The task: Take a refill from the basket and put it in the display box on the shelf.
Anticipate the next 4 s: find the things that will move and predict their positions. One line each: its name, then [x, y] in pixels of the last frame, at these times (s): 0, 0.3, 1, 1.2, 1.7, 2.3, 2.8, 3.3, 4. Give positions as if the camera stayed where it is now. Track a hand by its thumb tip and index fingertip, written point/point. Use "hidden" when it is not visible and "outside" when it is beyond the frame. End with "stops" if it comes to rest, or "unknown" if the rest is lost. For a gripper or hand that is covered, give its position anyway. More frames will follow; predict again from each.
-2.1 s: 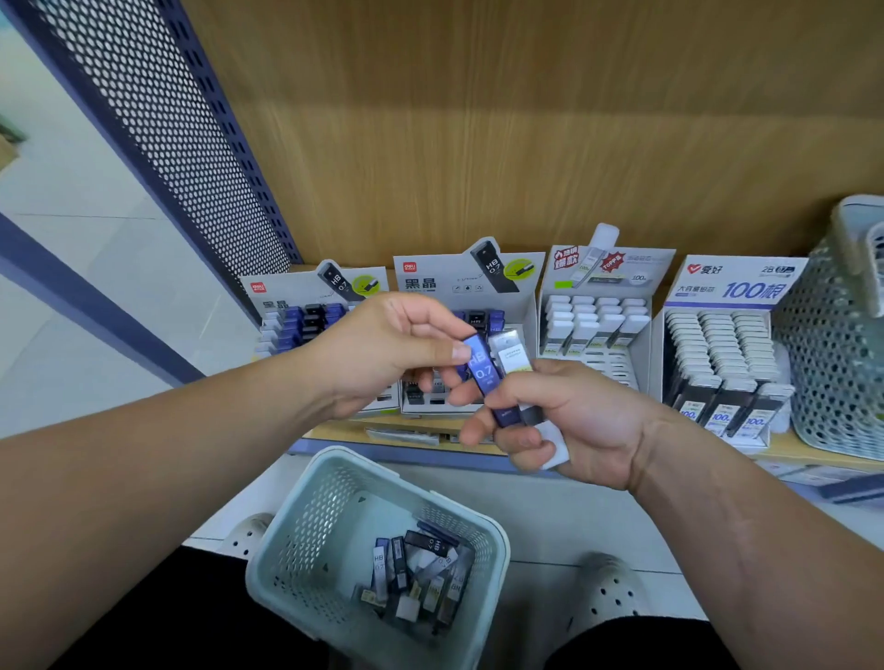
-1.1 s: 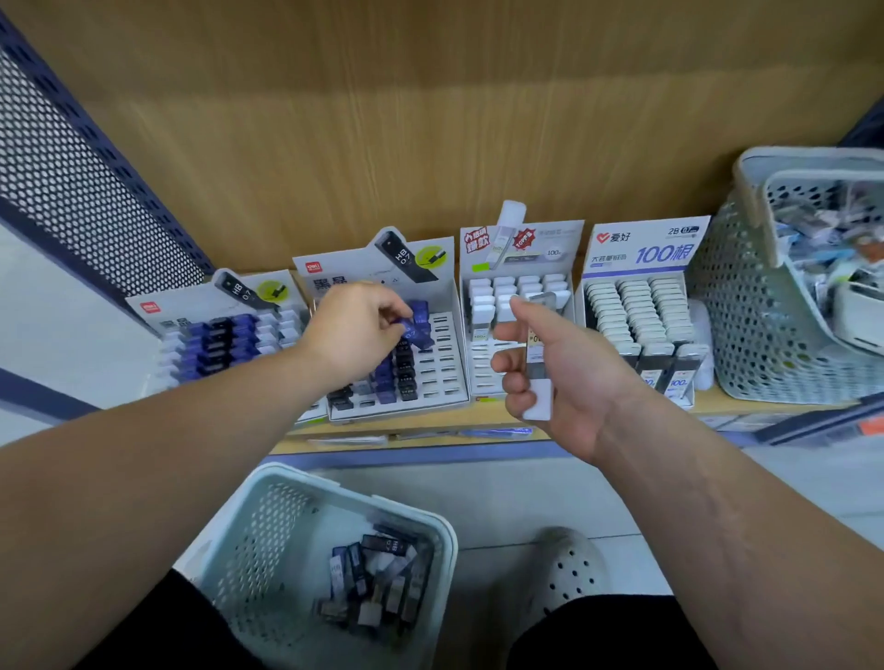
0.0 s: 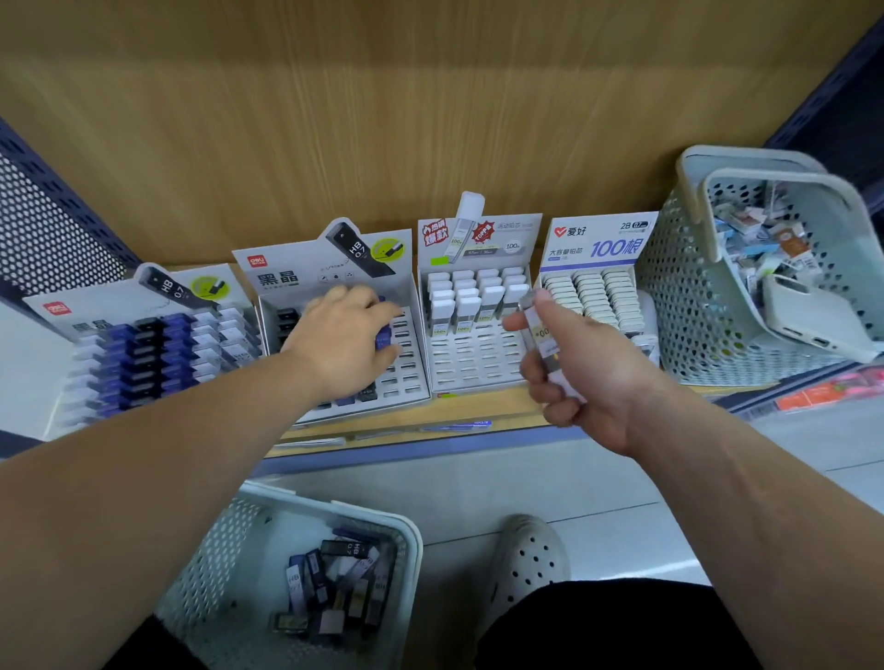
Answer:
white-capped clear refill case: [550, 348] [561, 331] [519, 302] [503, 298] [486, 308] [489, 305] [489, 312] [491, 312] [482, 315]
left hand: [397, 347]/[394, 310] [389, 359]/[384, 315] [395, 390]/[384, 312] [390, 376]/[381, 309] [386, 367]/[380, 307] [389, 366]/[381, 307] [389, 366]/[381, 307] [383, 368]/[379, 305] [136, 608]/[139, 557]
right hand: [534, 294]/[503, 333] [554, 313]/[554, 337] [520, 296]/[522, 285] [509, 284]/[508, 289] [499, 303]/[497, 296] [508, 299]/[506, 293] [508, 299]/[500, 298] [517, 290]/[499, 288] [376, 521]/[395, 483]

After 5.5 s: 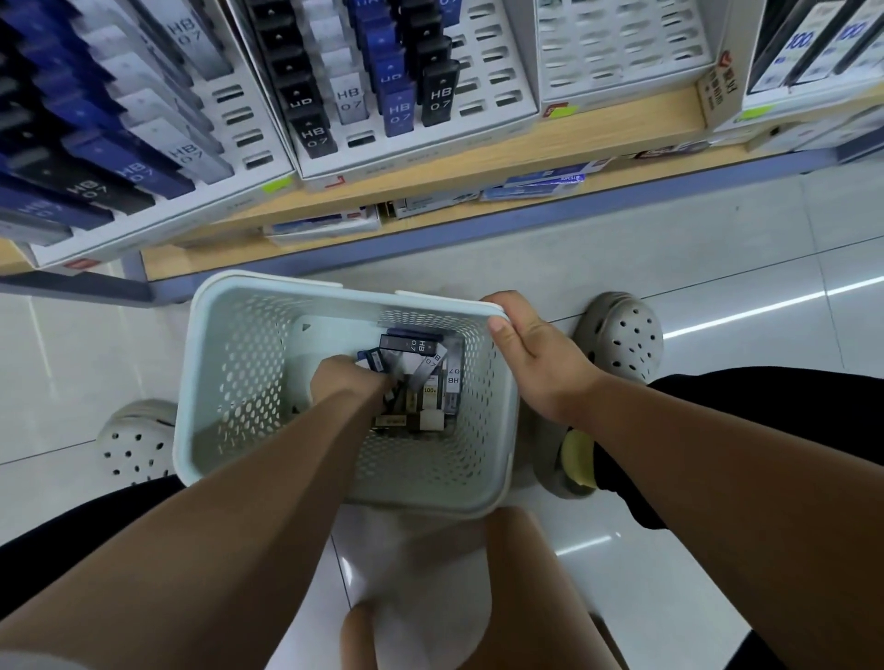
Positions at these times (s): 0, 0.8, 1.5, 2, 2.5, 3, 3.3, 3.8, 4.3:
bunch of assorted refill cases: [410, 381] [421, 381] [430, 379] [438, 376] [440, 375] [443, 377] [443, 377] [407, 391] [325, 408]
left hand: [392, 372]/[379, 379] [407, 381]/[401, 380] [449, 376]/[419, 368] [458, 360]/[448, 369] [459, 362]/[450, 367] [467, 368]/[461, 369] [473, 380]/[468, 365] [435, 399]/[432, 390] [352, 423]/[346, 398]

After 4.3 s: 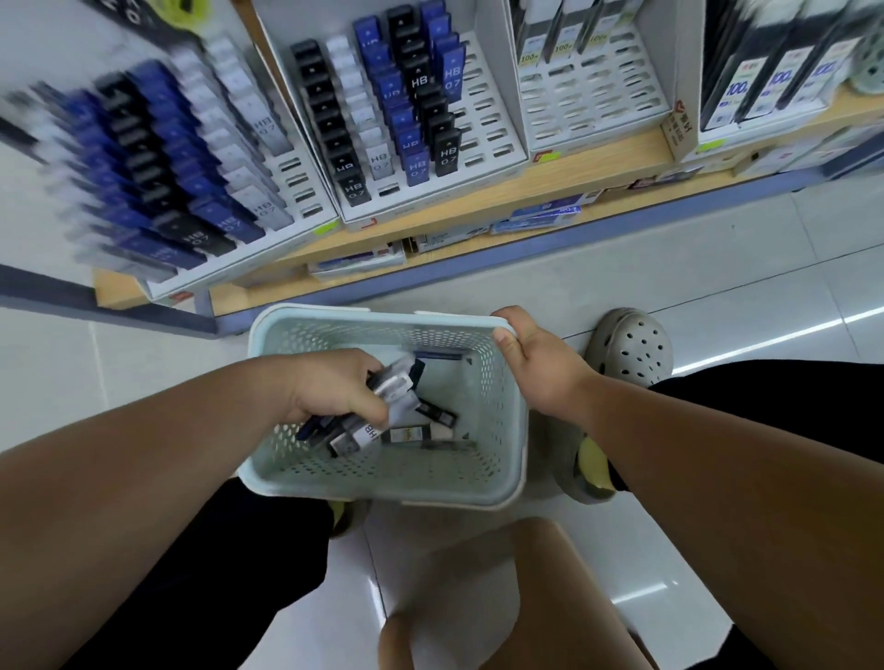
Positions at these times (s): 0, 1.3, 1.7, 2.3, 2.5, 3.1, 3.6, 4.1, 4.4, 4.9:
bunch of assorted refill cases: [362, 409] [155, 243] [175, 136] [132, 141] [106, 138] [24, 217] [24, 235] [77, 240] [50, 236] [53, 207]
translucent grey refill case: hidden [170, 87] outside [424, 165] [412, 154] [382, 159] [382, 168] [369, 170] [347, 181] hidden
translucent grey refill case: hidden hidden [226, 130] [177, 118] [159, 122] [87, 200] [80, 216] [121, 223] [99, 216] [107, 192]
translucent grey HB refill case: hidden [86, 170] [93, 49] [49, 56] [23, 49] outside outside [5, 183] outside outside
left hand: [385, 425]/[379, 404] [178, 122]/[256, 94] [174, 39]/[243, 27] [142, 46]/[153, 14] [134, 57]/[175, 37] [60, 137]/[73, 95] [68, 164]/[55, 128] [58, 157]/[125, 155] [74, 163]/[91, 133] [53, 125]/[129, 111]
right hand: [496, 327]/[490, 326] [140, 150]/[198, 56] outside [429, 147]/[442, 162] [465, 143]/[446, 148] [420, 133]/[394, 136] [411, 137]/[388, 145] [404, 157]/[378, 165] [386, 166]/[356, 170] [284, 120]/[293, 112]

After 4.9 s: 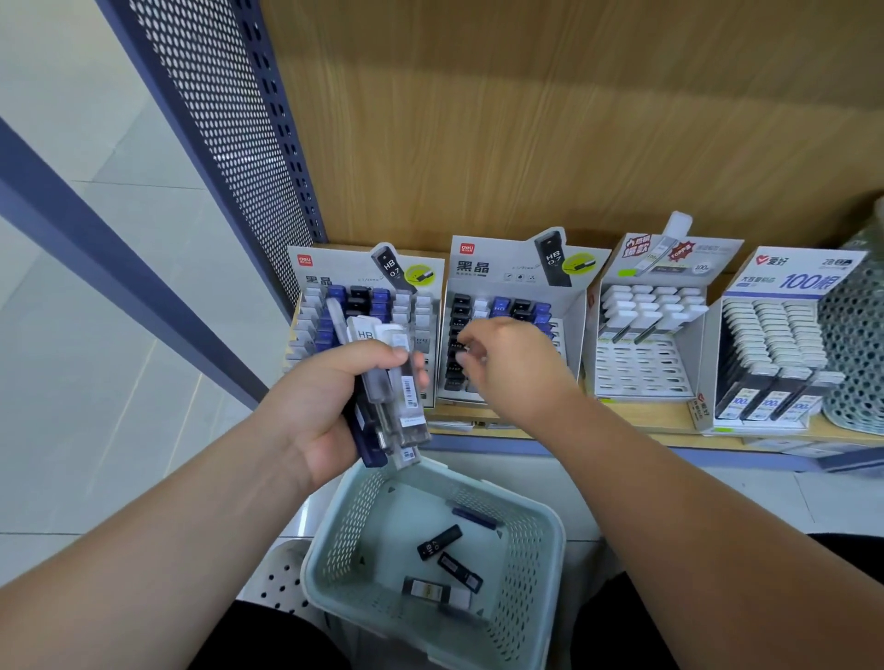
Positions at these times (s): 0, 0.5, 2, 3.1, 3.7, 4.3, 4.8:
bunch of assorted refill cases: [383, 392] [462, 405] [480, 378] [477, 386] [536, 405] [564, 407] [561, 404]
translucent grey refill case: [409, 392] [487, 388] [571, 310] hidden hidden [568, 316] [568, 316]
white-capped clear refill case: hidden [489, 424] [497, 379] [498, 383] [568, 396] [721, 324] [692, 324]
translucent grey HB refill case: [370, 356] [457, 365] [469, 342] [468, 349] [542, 367] [570, 371] [566, 371]
left hand: [411, 365]/[429, 357] [497, 371]/[513, 376] [507, 357]/[522, 354] [511, 364]/[520, 357] [594, 381]/[595, 371] [619, 381]/[607, 373] [603, 380]/[603, 373]
right hand: [463, 350]/[465, 343] [474, 398]/[477, 335] [585, 296]/[578, 294] [517, 291]/[523, 309] [573, 355]/[581, 344] [739, 309]/[737, 307] [711, 308]/[703, 303]

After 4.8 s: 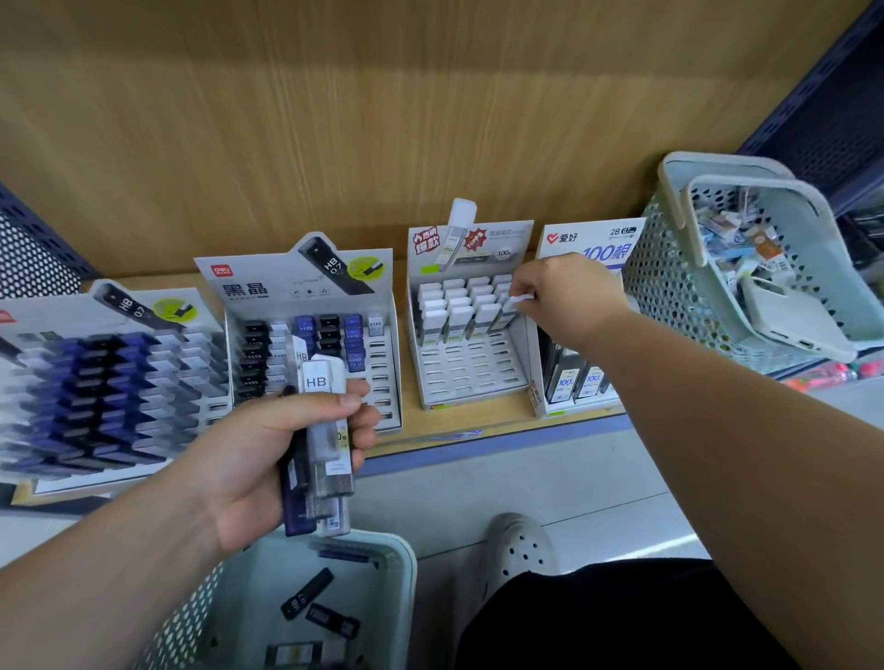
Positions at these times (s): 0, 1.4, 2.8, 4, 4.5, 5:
bunch of assorted refill cases: [316, 449] [318, 455] [240, 469] [243, 469] [238, 474] [229, 482]
white-capped clear refill case: [508, 312] [495, 329] [484, 331] hidden hidden hidden
white-capped clear refill case: [336, 457] [340, 464] [426, 290] [418, 333] [415, 335] [411, 337]
translucent grey HB refill case: [320, 407] [325, 413] [242, 419] [250, 415] [255, 422] [284, 377]
left hand: [358, 412]/[378, 397] [364, 421]/[380, 401] [300, 414]/[288, 412] [302, 400]/[283, 415] [303, 408]/[286, 425] [297, 391]/[284, 411]
right hand: [519, 293]/[514, 289] [507, 313]/[492, 308] [440, 267]/[448, 258] [439, 315]/[431, 317] [352, 323]/[378, 336] [288, 334]/[292, 329]

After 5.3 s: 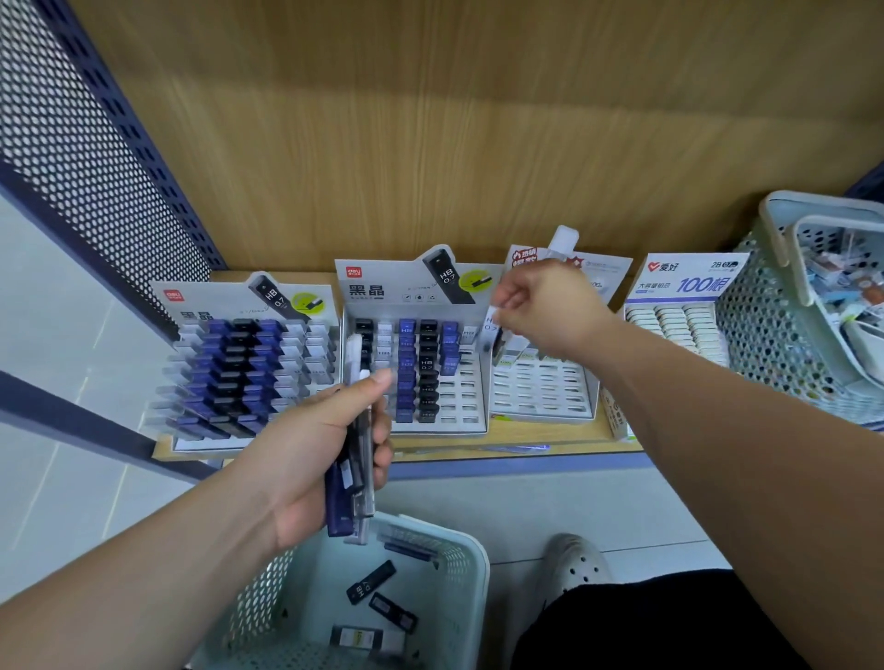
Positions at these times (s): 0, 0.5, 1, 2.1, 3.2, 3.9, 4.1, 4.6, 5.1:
bunch of assorted refill cases: [351, 456] [319, 460] [319, 463] [349, 468] [336, 463] [334, 464] [326, 465] [322, 466] [342, 464]
translucent grey HB refill case: [489, 329] [473, 336] [469, 340] hidden hidden hidden hidden hidden hidden
translucent grey refill case: [354, 366] [334, 372] [334, 373] [405, 365] [386, 363] [479, 343] [473, 345] [471, 350] hidden
left hand: [399, 375]/[384, 405] [374, 387]/[358, 418] [376, 388]/[362, 418] [407, 398]/[392, 414] [371, 357]/[379, 384] [376, 376]/[378, 398] [369, 378]/[368, 401] [369, 378]/[365, 397] [369, 416]/[404, 393]
right hand: [498, 312]/[498, 309] [483, 328]/[478, 320] [478, 331]/[472, 326] [433, 364]/[435, 341] [387, 373]/[386, 357] [489, 329]/[487, 328] [485, 332]/[485, 327] [493, 335]/[484, 339] [404, 325]/[416, 345]

